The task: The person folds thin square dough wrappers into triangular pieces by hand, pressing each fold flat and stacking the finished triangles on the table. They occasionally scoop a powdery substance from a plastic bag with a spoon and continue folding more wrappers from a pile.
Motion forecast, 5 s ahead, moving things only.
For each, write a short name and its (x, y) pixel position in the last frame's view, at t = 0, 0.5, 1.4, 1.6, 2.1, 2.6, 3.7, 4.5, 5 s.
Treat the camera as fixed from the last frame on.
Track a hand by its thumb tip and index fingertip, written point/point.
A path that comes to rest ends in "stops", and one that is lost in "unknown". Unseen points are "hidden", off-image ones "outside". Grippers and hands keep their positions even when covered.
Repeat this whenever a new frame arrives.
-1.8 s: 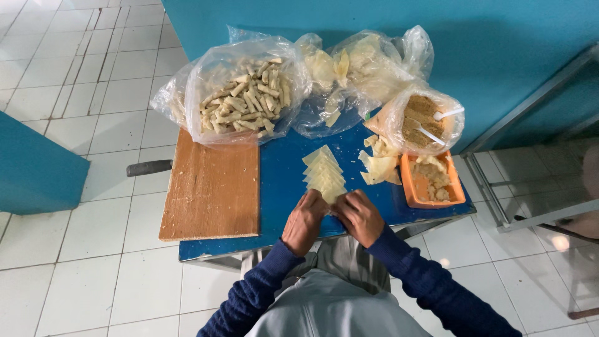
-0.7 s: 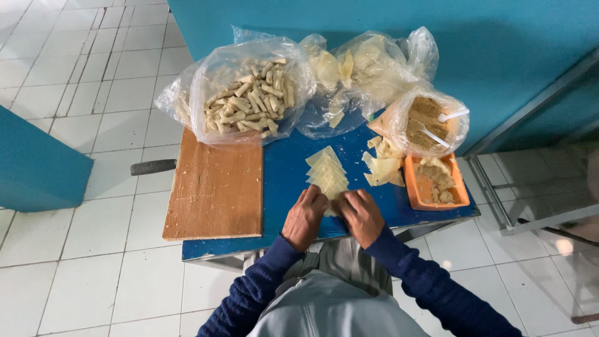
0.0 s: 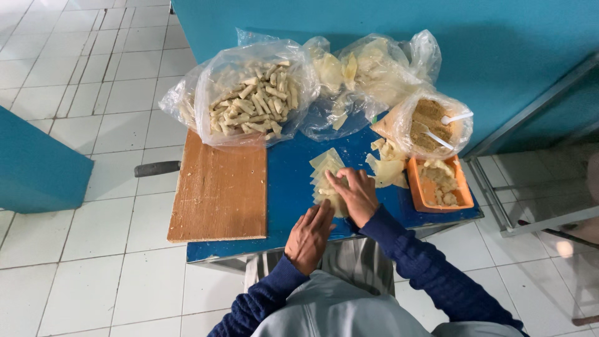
white plastic spoon: (436, 139) (436, 139) (432, 140) (428, 138) (438, 145) (422, 152) (404, 176) (451, 133) (451, 133)
thin dough wrapper: (328, 191) (334, 155) hidden hidden hidden hidden hidden hidden hidden
left hand: (334, 228)/(332, 208) (339, 230)/(339, 208) (334, 224)/(334, 210) (325, 217)/(320, 208) (323, 213)/(319, 207) (321, 212)/(315, 204) (320, 213)/(319, 206) (318, 212)/(316, 208) (319, 217)/(319, 211)
right hand: (347, 189)/(325, 169) (333, 153)/(331, 131) (442, 144)/(443, 135) (442, 149)/(445, 149) (459, 148)/(461, 148) (449, 163)/(448, 159) (423, 189)/(426, 187) (357, 209)/(361, 206) (352, 214)/(346, 205)

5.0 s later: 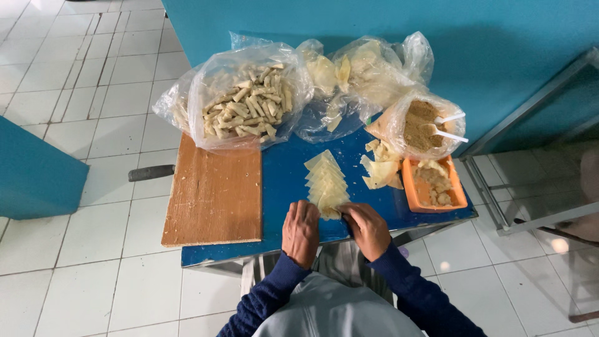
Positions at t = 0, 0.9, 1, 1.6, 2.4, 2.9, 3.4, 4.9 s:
left hand: (315, 219)/(315, 213) (315, 225)/(317, 212) (316, 225)/(318, 213) (318, 217)/(319, 215) (327, 224)/(325, 207) (324, 202)/(324, 203) (328, 207)/(325, 202) (322, 196)/(326, 189)
right hand: (348, 215)/(342, 207) (336, 208)/(321, 198) (337, 207)/(320, 197) (334, 207)/(317, 198) (341, 209)/(341, 205) (338, 205)/(336, 202) (334, 208)/(336, 201) (343, 202)/(335, 187)

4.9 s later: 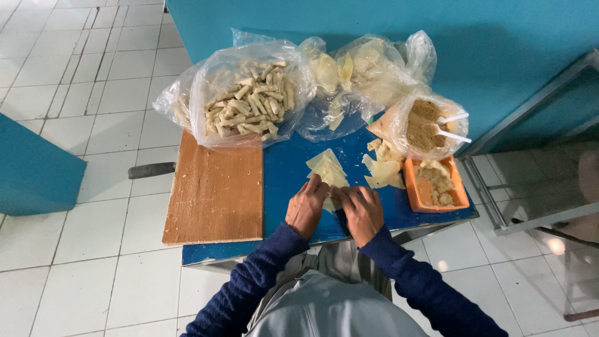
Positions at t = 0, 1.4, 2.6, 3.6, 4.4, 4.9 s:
white plastic spoon: (447, 134) (447, 134) (440, 134) (426, 144) (345, 199) (387, 167)
thin dough wrapper: (331, 198) (337, 161) hidden hidden hidden hidden
left hand: (323, 195)/(326, 188) (335, 220)/(333, 197) (329, 220)/(333, 202) (317, 209)/(316, 199) (311, 204)/(308, 201) (315, 199)/(313, 200)
right hand: (343, 201)/(336, 186) (341, 153)/(329, 150) (448, 139)/(452, 135) (444, 150)/(437, 146) (360, 203)/(356, 198) (398, 177)/(396, 171)

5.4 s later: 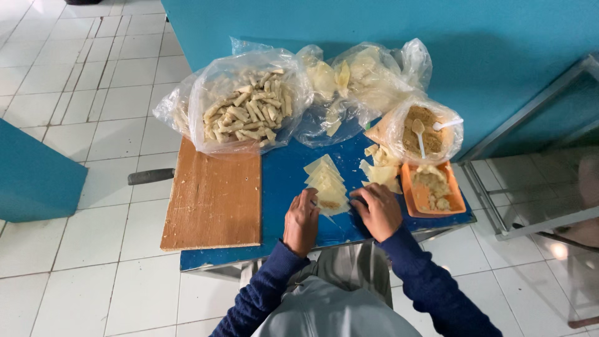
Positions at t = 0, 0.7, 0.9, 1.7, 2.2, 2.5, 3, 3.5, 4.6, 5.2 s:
thin dough wrapper: (331, 202) (331, 205) (330, 203) (329, 199) (328, 201) (328, 201) (329, 200) (327, 181) hidden hidden
left hand: (315, 209)/(315, 192) (322, 204)/(321, 188) (328, 216)/(324, 194) (323, 197)/(325, 197) (327, 203)/(324, 198) (326, 197)/(324, 195) (324, 200)/(325, 191) (329, 222)/(328, 201) (334, 226)/(338, 206) (331, 225)/(335, 206)
right hand: (354, 202)/(354, 196) (346, 206)/(343, 200) (343, 211)/(342, 204) (337, 202)/(334, 198) (333, 204)/(335, 200) (335, 200)/(334, 195) (340, 205)/(335, 195) (343, 182)/(329, 162) (423, 127)/(425, 118) (420, 143)/(430, 144)

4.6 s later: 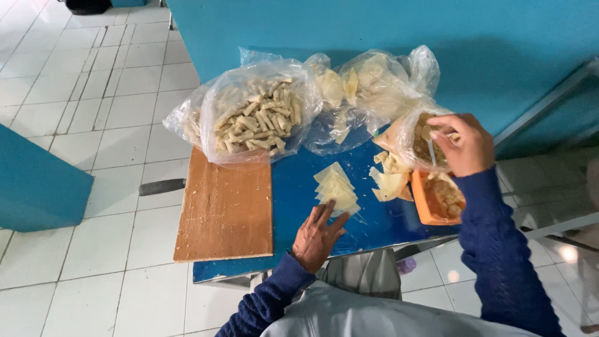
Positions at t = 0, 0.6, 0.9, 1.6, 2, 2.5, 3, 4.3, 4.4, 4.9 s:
white plastic spoon: (430, 144) (424, 140) (429, 133) (439, 153) (367, 186) (351, 203) (391, 179) (432, 140) stops
left hand: (343, 233)/(347, 213) (340, 232)/(344, 213) (340, 232)/(344, 214) (334, 228)/(338, 216) (321, 212)/(313, 205) (322, 209)/(318, 208) (324, 205)/(321, 205) (336, 220)/(332, 201) (336, 221)/(333, 202) (329, 199)/(329, 196)
right hand: (432, 133)/(434, 124) (427, 148)/(438, 149) (437, 140)/(445, 142) (455, 157)/(455, 154) (384, 189)/(382, 185) (365, 207)/(362, 202) (406, 188)/(405, 185) (349, 210)/(347, 203) (348, 209)/(346, 204) (345, 197)/(343, 193)

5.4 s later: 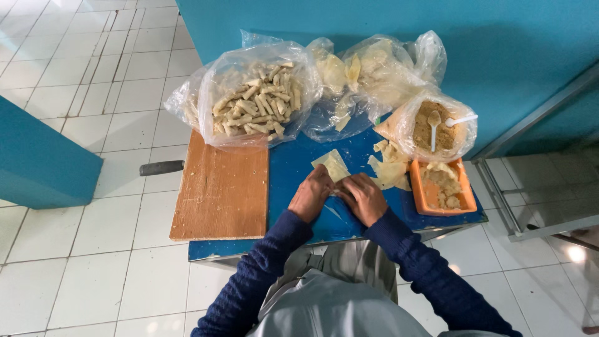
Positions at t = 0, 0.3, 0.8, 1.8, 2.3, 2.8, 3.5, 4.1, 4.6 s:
white plastic spoon: (434, 130) (434, 130) (434, 130) (434, 130) (434, 130) (436, 130) (444, 135) (440, 135) (347, 180)
thin dough wrapper: (333, 188) (335, 189) (335, 189) (336, 173) hidden hidden hidden hidden hidden
left hand: (329, 189)/(331, 186) (330, 185)/(331, 183) (332, 187)/(332, 183) (335, 209)/(336, 188) (338, 211)/(339, 191) (335, 211)/(337, 191) (332, 211)/(336, 191) (325, 201)/(327, 187) (322, 191)/(314, 185)
right hand: (338, 192)/(340, 186) (340, 187)/(341, 183) (340, 187)/(341, 183) (345, 176)/(334, 154) (324, 108)/(315, 93) (440, 135)/(446, 130) (454, 141)/(454, 137) (453, 139)/(452, 135) (360, 180)/(356, 176)

